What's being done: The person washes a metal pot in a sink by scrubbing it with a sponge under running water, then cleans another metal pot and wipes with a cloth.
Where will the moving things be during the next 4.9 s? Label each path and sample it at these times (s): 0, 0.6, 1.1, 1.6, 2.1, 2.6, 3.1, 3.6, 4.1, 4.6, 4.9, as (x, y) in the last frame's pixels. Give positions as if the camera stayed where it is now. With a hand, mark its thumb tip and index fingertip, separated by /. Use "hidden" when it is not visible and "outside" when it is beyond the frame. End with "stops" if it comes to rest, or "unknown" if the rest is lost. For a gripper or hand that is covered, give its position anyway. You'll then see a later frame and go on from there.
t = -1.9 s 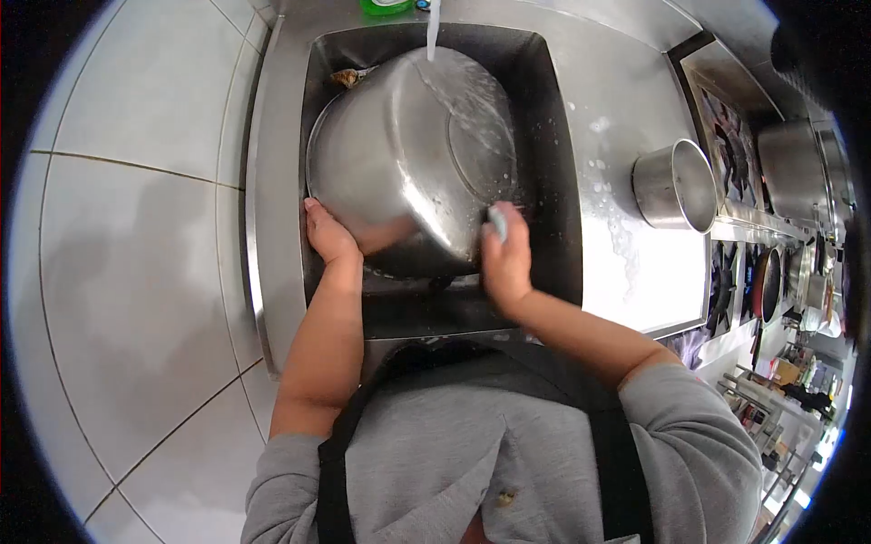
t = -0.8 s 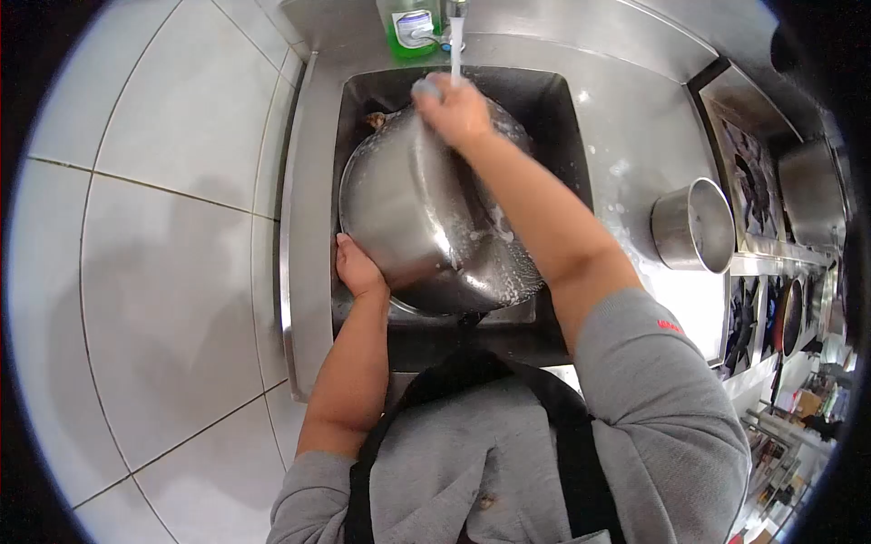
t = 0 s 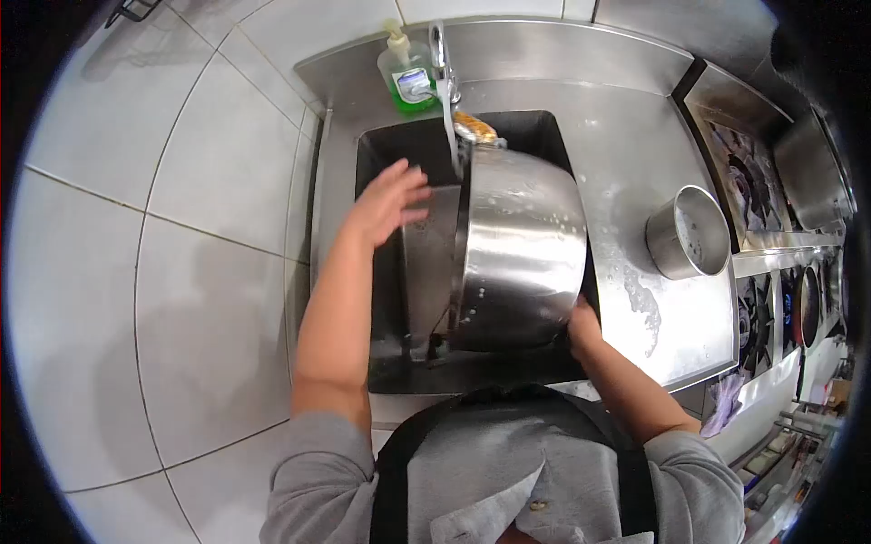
large stainless steel pot: (517, 249) (488, 248) (494, 252) (439, 257) (433, 263) (428, 270) (432, 281) (437, 283) stops
blue-gray sponge with dark scouring pad: (501, 223) (546, 279) (567, 270) (514, 267) (435, 200) (385, 292) (392, 204) (424, 184) (424, 215) (418, 254) (415, 269)
left hand: (418, 167)/(411, 162) (482, 124)/(490, 121) (399, 277)/(389, 245) (365, 331)/(362, 319) (353, 293)/(356, 297) (350, 298)/(358, 295) (353, 293)/(357, 294) (358, 287)/(363, 287) (371, 276)/(377, 275) stops
right hand: (563, 294)/(553, 292) (547, 276)/(542, 266) (557, 271)/(564, 243) (500, 274)/(507, 238) (440, 214)/(431, 186) (396, 301)/(378, 288) (392, 214)/(382, 199) (426, 199)/(420, 170) (432, 217)/(414, 207) (431, 270)/(414, 266) (422, 275)/(400, 276)

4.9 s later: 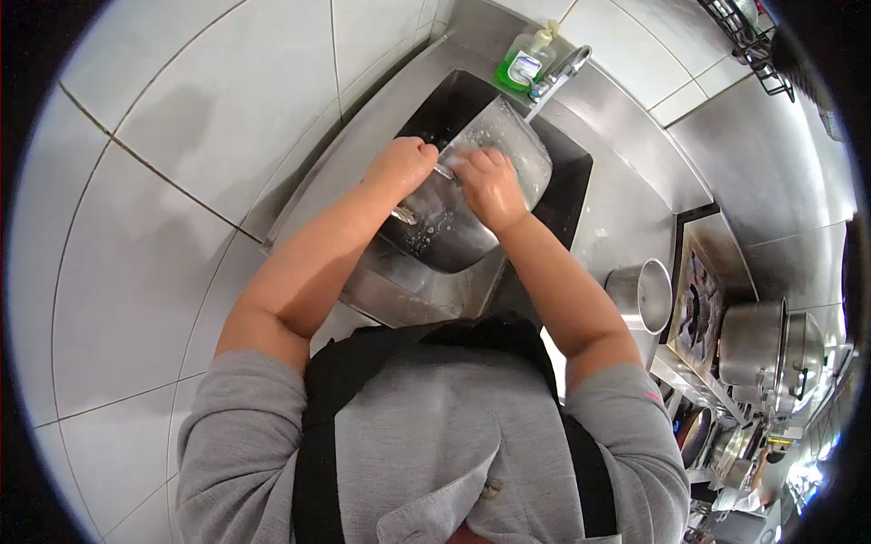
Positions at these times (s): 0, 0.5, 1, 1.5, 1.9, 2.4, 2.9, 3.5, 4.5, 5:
large stainless steel pot: (465, 190) (465, 191) (471, 194) (484, 190) (485, 191) (490, 188) (484, 189) (490, 191) stops
blue-gray sponge with dark scouring pad: (465, 163) (467, 142) (485, 125) (459, 155) (495, 123) (454, 157) (481, 132) (513, 113) (482, 172) (464, 164)
right hand: (465, 172)/(451, 160) (474, 150)/(465, 130) (491, 129)/(482, 114) (489, 144)/(481, 123) (495, 134)/(495, 115) (477, 160)/(468, 139) (485, 141)/(479, 122) (520, 112)/(523, 101) (490, 184)/(484, 166) (475, 174)/(472, 156)

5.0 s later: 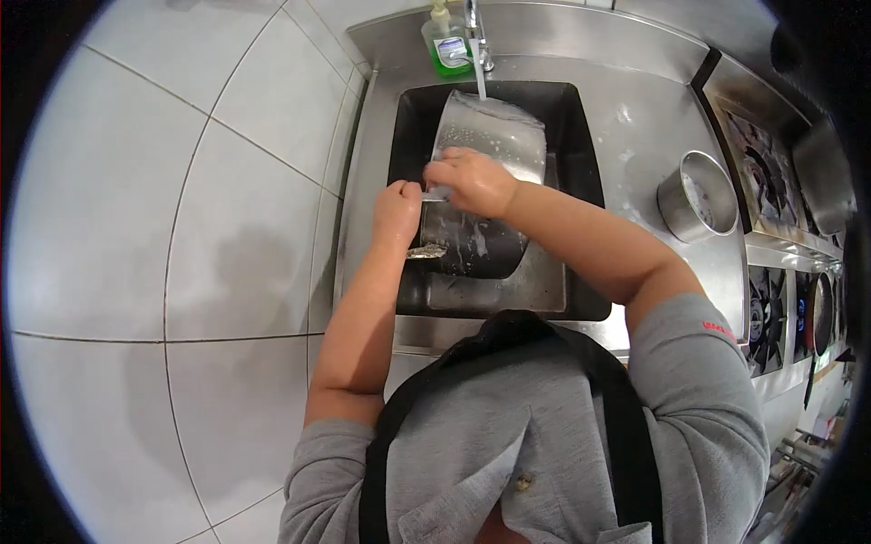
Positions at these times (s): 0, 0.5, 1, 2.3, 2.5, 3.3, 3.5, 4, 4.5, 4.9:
large stainless steel pot: (483, 185) (478, 184) (490, 184) (475, 177) (467, 176) (475, 175) (472, 179) (458, 173) (459, 175) (460, 190)
blue-gray sponge with dark scouring pad: (440, 188) (446, 194) (497, 109) (442, 181) (455, 102) (443, 183) (449, 95) (441, 92) (417, 167) (423, 94)
left hand: (409, 181)/(409, 192) (401, 189)/(403, 200) (415, 178)/(413, 191) (404, 190)/(407, 197) (396, 202)/(397, 210) (401, 199)/(403, 208) (404, 199)/(406, 207) (387, 218)/(390, 226) stops
right hand: (457, 188)/(440, 177) (460, 200)/(445, 179) (488, 115)/(490, 101) (456, 181)/(431, 168) (450, 102)/(443, 91) (450, 186)/(431, 170) (447, 94)/(443, 90) (434, 93)/(436, 89) (430, 163)/(413, 152) (420, 93)/(424, 85)

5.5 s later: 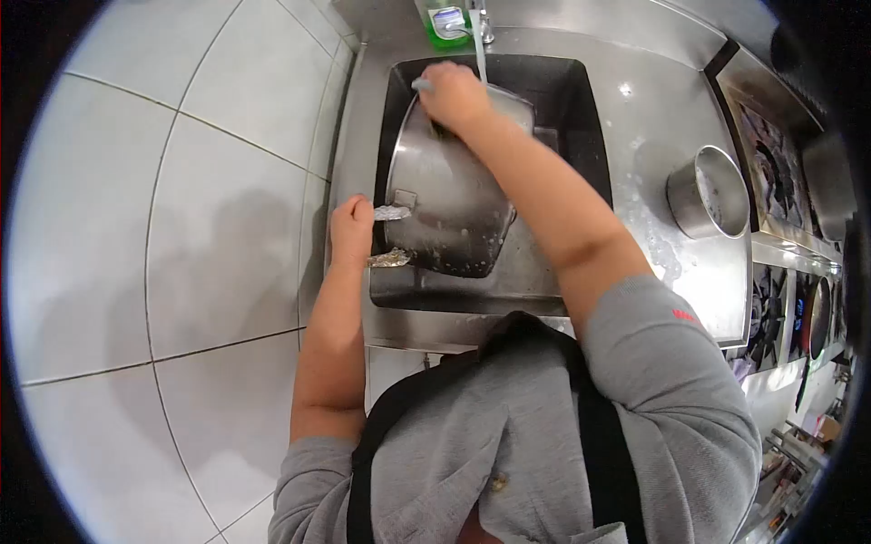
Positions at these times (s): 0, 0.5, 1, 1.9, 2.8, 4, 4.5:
large stainless steel pot: (453, 181) (457, 178) (488, 160) (453, 166) (440, 170) (456, 156) (457, 148)
blue-gray sponge with dark scouring pad: (426, 90) (507, 90) (562, 107) (448, 82) (460, 57) (431, 100) (444, 61)
left hand: (363, 201)/(367, 205) (368, 199)/(370, 208) (428, 178)/(430, 195) (433, 186)/(433, 193) (434, 188)/(431, 194) (441, 200)/(437, 204) (436, 197)/(433, 202)
right hand: (425, 90)/(427, 78) (500, 95)/(507, 85) (555, 105)/(565, 106) (438, 84)/(451, 71) (452, 56)/(471, 48) (426, 116)/(436, 101) (431, 60)/(442, 55)

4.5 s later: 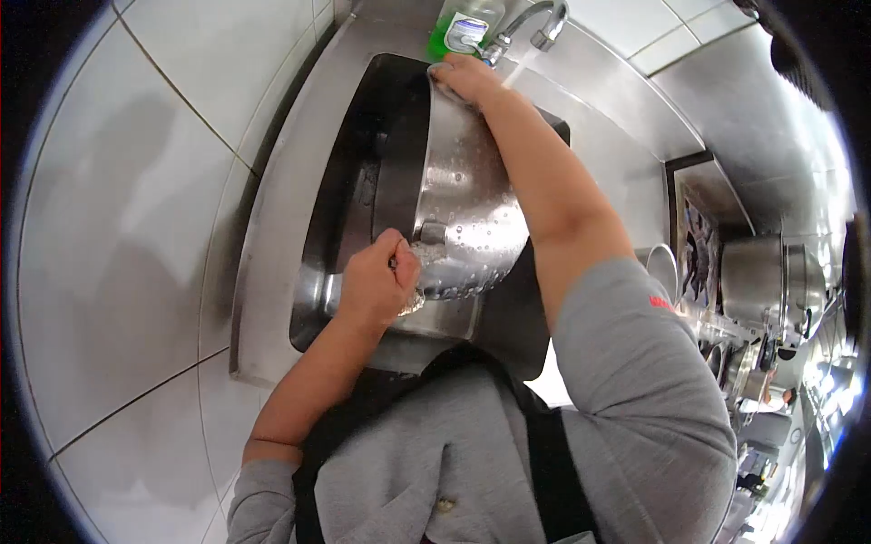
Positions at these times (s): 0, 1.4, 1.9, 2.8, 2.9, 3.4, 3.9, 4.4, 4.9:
large stainless steel pot: (449, 193) (464, 237) (480, 271) (474, 261) (471, 259) (464, 246) (463, 243) (450, 233) (471, 235)
blue-gray sponge with dark scouring pad: (444, 73) (596, 261) (645, 260) (644, 260) (545, 253) (520, 172) (494, 134) (476, 182) (493, 262)
left hand: (407, 245)/(400, 248) (488, 121)/(453, 125) (441, 232)/(415, 241) (399, 257)/(389, 263) (407, 252)/(397, 256) (385, 253)/(379, 259) (380, 254)/(375, 266) (369, 260)/(366, 268) (398, 246)/(377, 226)
right hand: (433, 68)/(442, 66) (609, 251)/(598, 236) (645, 260)/(657, 246) (643, 266)/(658, 225) (552, 268)/(556, 230) (514, 171)/(526, 161) (489, 139)/(500, 123) (473, 199)/(482, 170) (479, 285)/(502, 251)

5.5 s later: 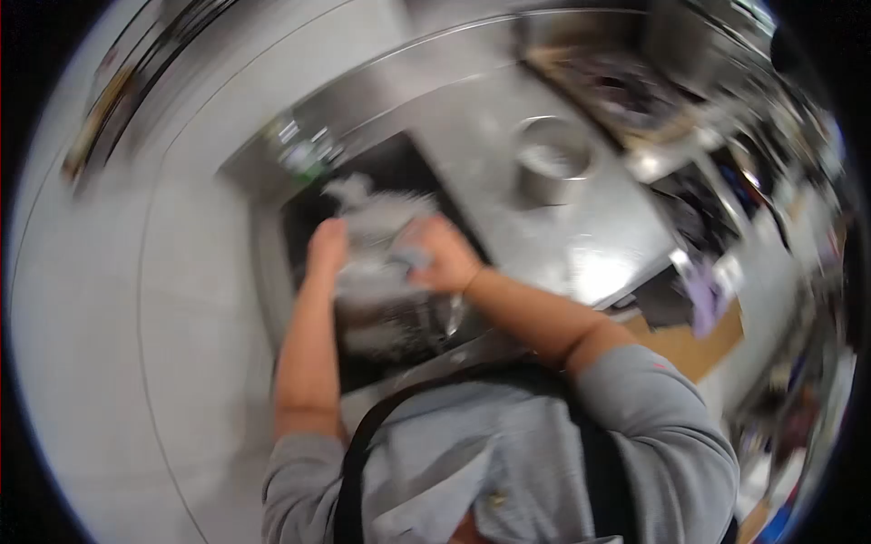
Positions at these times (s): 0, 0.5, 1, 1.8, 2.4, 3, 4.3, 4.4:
large stainless steel pot: (388, 279) (392, 260) (395, 246) (396, 251) (397, 249) (395, 251) (374, 280) (374, 285)
blue-gray sponge with dark scouring pad: (408, 254) (384, 233) (396, 175) (354, 219) (388, 250) (377, 226) (387, 213) (392, 208)
left hand: (337, 217)/(336, 222) (350, 226)/(349, 238) (355, 229)/(354, 244) (350, 231)/(353, 244) (310, 153)/(324, 161) (350, 173)/(341, 151) (326, 186)/(295, 171) (339, 214)/(321, 199)
right hand: (414, 273)/(399, 243) (388, 244)/(378, 217) (394, 184)/(396, 172) (355, 214)/(352, 201) (399, 263)/(382, 244) (384, 244)/(373, 222) (381, 218)/(377, 202) (381, 206)/(379, 199)

